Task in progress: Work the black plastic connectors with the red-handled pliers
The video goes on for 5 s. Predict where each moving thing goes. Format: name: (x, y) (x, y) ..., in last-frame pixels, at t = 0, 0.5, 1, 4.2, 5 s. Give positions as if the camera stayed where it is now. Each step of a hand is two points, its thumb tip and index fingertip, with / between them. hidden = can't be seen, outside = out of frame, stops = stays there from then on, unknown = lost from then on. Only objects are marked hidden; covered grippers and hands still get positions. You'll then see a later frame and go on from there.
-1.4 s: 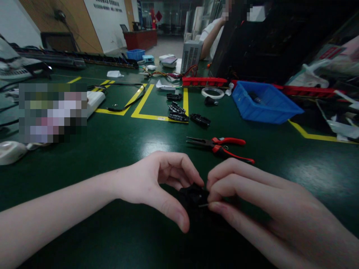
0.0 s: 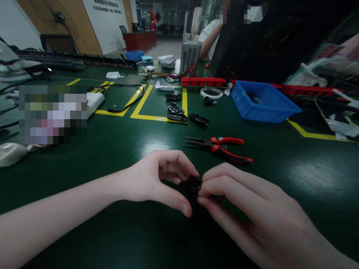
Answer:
black plastic connector: (191, 187) (190, 177) (180, 175) (183, 168) (181, 163)
left hand: (190, 220)/(196, 178) (196, 208)/(192, 169) (185, 191)/(188, 173) (179, 178)/(184, 172) (180, 177)/(181, 168)
right hand: (206, 195)/(199, 202) (202, 182)/(194, 189) (187, 177)/(186, 182) (285, 223)/(278, 196) (215, 152)/(218, 136)

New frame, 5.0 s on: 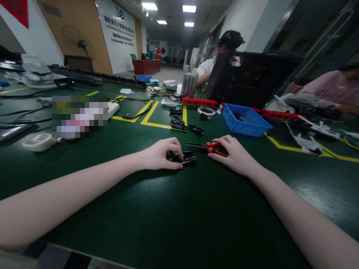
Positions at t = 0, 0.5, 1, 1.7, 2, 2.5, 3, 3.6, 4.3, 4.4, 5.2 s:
red-handled needle-nose pliers: (210, 148) (214, 141) (207, 154) (205, 155) (206, 155) stops
black plastic connector: (183, 157) (181, 152) (179, 152) (178, 151) (179, 151) (179, 152) (180, 153) (180, 152) (182, 153) stops
left hand: (182, 167)/(182, 161) (181, 161)/(181, 156) (181, 161)/(181, 155) (182, 161)/(180, 155) (181, 159)/(181, 154) (181, 157)/(183, 149) (180, 157)/(182, 154) (180, 157)/(182, 153) (180, 158)/(182, 153) stops
right hand: (209, 154)/(211, 142) (213, 148)/(212, 135) (206, 161)/(207, 148) (205, 161)/(204, 148) (205, 161)/(207, 152) (205, 162)/(207, 153) (206, 161)/(207, 154) (204, 162)/(206, 155) (208, 157)/(209, 154) (210, 157)/(209, 154) (212, 151)/(208, 149)

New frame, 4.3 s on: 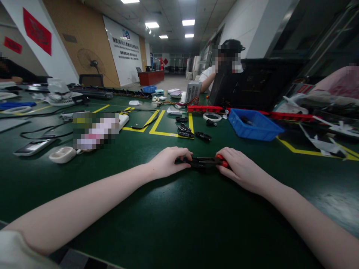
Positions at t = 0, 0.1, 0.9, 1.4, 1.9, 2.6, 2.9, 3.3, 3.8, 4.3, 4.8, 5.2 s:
red-handled needle-nose pliers: (217, 161) (217, 161) (217, 164) (223, 163) (224, 163) (223, 163) (223, 163) (233, 156) (224, 160) (220, 162) (218, 162) (216, 163)
right hand: (218, 165)/(218, 162) (219, 165)/(218, 162) (221, 159)/(217, 156) (227, 155)/(226, 154) (232, 152)/(235, 155) (230, 158)/(232, 153) (227, 170)/(222, 152) (234, 163)/(238, 149) (225, 168)/(227, 156) (223, 169)/(224, 159) (219, 170)/(222, 157) (217, 171)/(221, 157)

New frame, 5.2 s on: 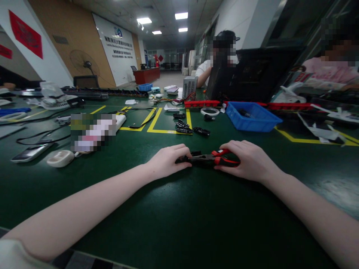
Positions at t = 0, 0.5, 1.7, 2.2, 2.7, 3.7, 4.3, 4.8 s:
left hand: (190, 164)/(190, 159) (190, 164)/(191, 160) (188, 160)/(192, 157) (188, 159)/(193, 157) (189, 160)/(193, 156) (189, 160)/(194, 155) (188, 159)/(193, 156) (188, 157)/(191, 154)

